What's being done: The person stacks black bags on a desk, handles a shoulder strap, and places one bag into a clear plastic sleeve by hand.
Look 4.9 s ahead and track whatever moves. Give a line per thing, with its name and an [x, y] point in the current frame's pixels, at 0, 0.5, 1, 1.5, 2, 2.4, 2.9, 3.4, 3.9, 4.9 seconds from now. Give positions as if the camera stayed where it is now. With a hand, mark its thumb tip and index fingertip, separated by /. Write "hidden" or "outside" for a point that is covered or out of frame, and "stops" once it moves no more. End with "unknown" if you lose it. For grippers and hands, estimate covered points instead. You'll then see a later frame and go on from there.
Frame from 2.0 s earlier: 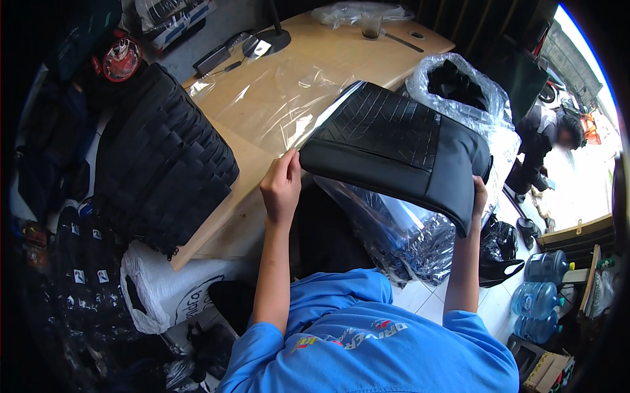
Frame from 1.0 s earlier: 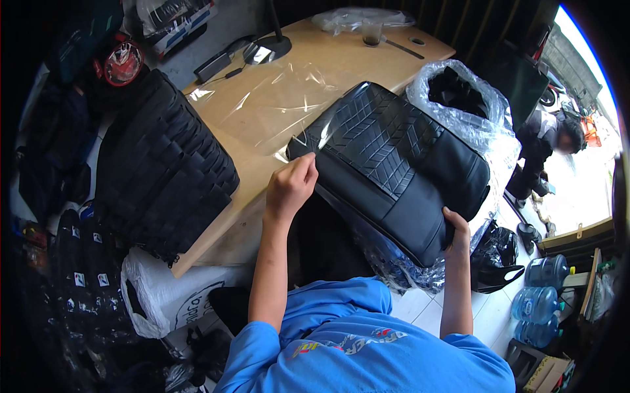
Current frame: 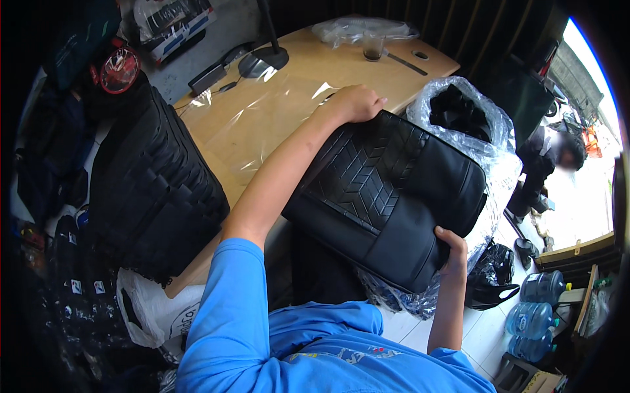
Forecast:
black chevron-patterned laptop bag: [389, 196] [381, 201] [365, 195] [367, 197] [371, 200] [390, 196] [384, 188] [383, 196] [364, 191] [323, 142]
clear plastic sleeve: [264, 123] [262, 122] [263, 119] [264, 124] [273, 135] [274, 140] [286, 134] [292, 132] [309, 145] [335, 146]
left hand: [385, 99]/[370, 106] [360, 99]/[361, 91] [283, 156]/[285, 152] [283, 163]/[292, 161] [304, 180]/[301, 172] [344, 123]/[343, 117] [398, 103]/[379, 114] [418, 120]/[401, 127] [436, 127]/[420, 133] [454, 135]/[441, 142]
right hand: [439, 231]/[434, 216] [438, 231]/[427, 223] [425, 231]/[414, 225] [426, 227]/[414, 221] [433, 230]/[422, 224] [439, 237]/[430, 225] [443, 228]/[433, 217] [440, 236]/[431, 221] [414, 213]/[407, 205] [379, 164]/[362, 165]

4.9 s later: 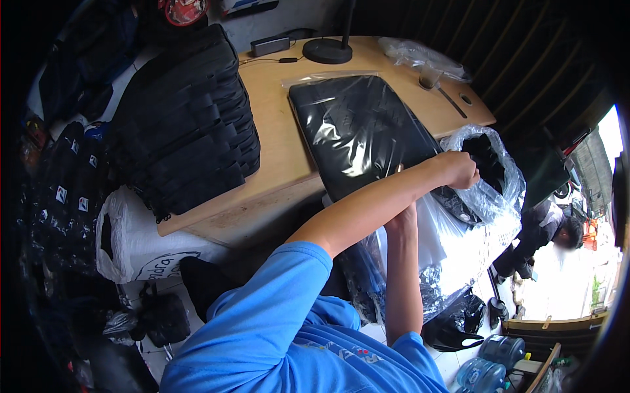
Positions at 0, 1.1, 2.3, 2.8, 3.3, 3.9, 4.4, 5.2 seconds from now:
black chevron-patterned laptop bag: [366, 138] [343, 126] [308, 121] [321, 120] [337, 118] [332, 121] [332, 122] [348, 138]
clear plastic sleeve: [369, 147] [347, 144] [324, 143] [334, 143] [343, 140] [334, 146] [337, 148] [358, 164]
left hand: [475, 173]/[461, 176] [334, 200]/[340, 188] [386, 228]/[382, 185] [415, 190]/[414, 187] [356, 201]/[354, 190] [283, 209]/[288, 206] [282, 189]/[285, 189] [279, 174]/[289, 186]
right hand: [406, 175]/[392, 171] [366, 156]/[354, 153] [367, 146]/[357, 140] [348, 158]/[345, 144] [355, 152]/[343, 149] [372, 229]/[362, 222] [396, 148]/[393, 160] [431, 165]/[426, 153]

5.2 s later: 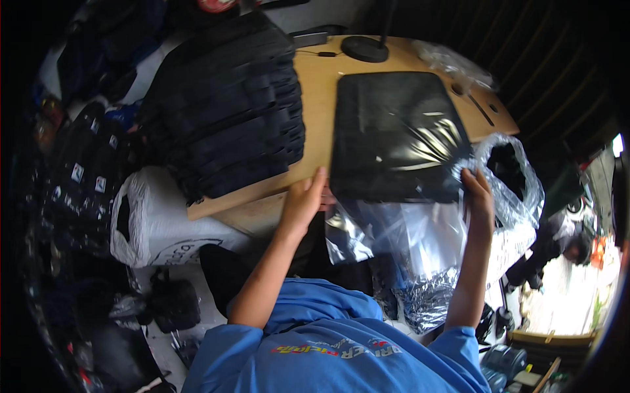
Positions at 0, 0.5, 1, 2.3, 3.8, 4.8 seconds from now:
black chevron-patterned laptop bag: [399, 136] [273, 345] [84, 344] [211, 367] hidden hidden
clear plastic sleeve: [399, 162] [472, 241] [132, 221] [211, 358] hidden hidden
black chevron-patterned laptop bag: [212, 51] [212, 51] hidden hidden [221, 54] [280, 69]
left hand: [321, 165]/[328, 178] [389, 256]/[390, 195] [85, 310]/[81, 290] [210, 329]/[211, 329] [149, 119]/[142, 109] [366, 133]/[371, 119]

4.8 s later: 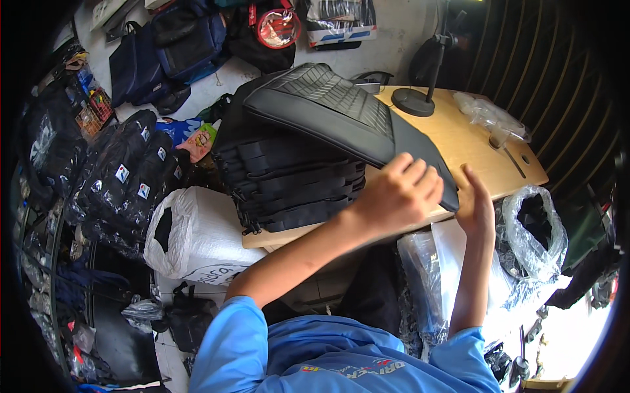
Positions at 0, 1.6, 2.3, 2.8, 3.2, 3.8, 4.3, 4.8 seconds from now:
black chevron-patterned laptop bag: [349, 120] [435, 179] [435, 178] [435, 175] [434, 172] [439, 174] [434, 174] [446, 169]
left hand: [425, 190]/[430, 179] [381, 209]/[395, 199] [390, 205]/[400, 194] [391, 200]/[398, 186] [410, 212]/[416, 203] [411, 209]/[415, 197] [417, 201]/[423, 194] [413, 186]/[416, 179]
right hand: [470, 164]/[453, 161] [390, 233]/[396, 225] [392, 222]/[393, 234] [433, 224]/[438, 236] [452, 217]/[456, 224] [495, 193]/[495, 191] [497, 188]/[497, 187] [531, 209]/[532, 204]

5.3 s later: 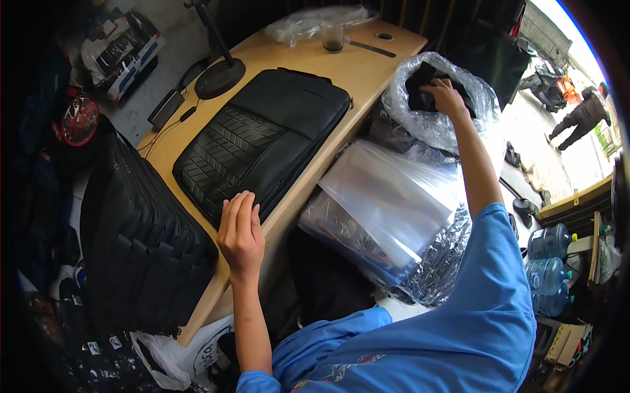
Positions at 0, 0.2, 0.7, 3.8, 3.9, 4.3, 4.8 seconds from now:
black chevron-patterned laptop bag: [261, 140] [265, 139] [260, 141] [208, 220] stops
black shoulder strap: hidden [433, 93] [433, 79] [235, 192] [201, 335] [108, 296] outside
left hand: [254, 202]/[251, 191] [257, 203]/[254, 192] [257, 203]/[252, 193] [248, 307]/[249, 288] [255, 316]/[254, 285] [275, 329]/[274, 292] [124, 273]/[120, 235]
right hand: [438, 92]/[427, 87] [439, 90]/[429, 86] [439, 66]/[434, 62] unknown

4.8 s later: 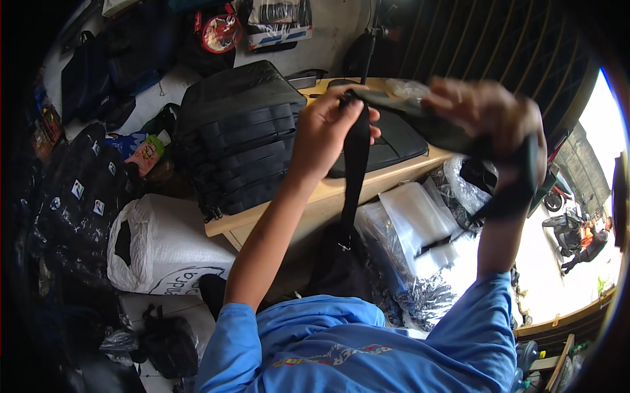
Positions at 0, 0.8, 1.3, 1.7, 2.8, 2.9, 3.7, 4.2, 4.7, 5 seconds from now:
black shoulder strap: [413, 116] [328, 119] [314, 138] [296, 148] [310, 187] [309, 198] [401, 190] [390, 161] [374, 158] [370, 188]
left hand: [361, 101]/[368, 92] [351, 44]/[368, 36] [325, 46]/[351, 37] outside/[309, 6] [162, 227]/[168, 219] [191, 254]/[189, 245] [400, 184]/[404, 173] [400, 126]/[400, 119] [384, 108]/[384, 111] [364, 141]/[364, 147]
right hand: [551, 155]/[500, 143] [348, 186]/[356, 133] [290, 199]/[296, 150] [291, 219]/[289, 187] [393, 179]/[375, 159] [407, 171]/[383, 147] [458, 167]/[437, 145] [393, 205]/[367, 158] [360, 197]/[345, 189] [370, 224]/[345, 218]

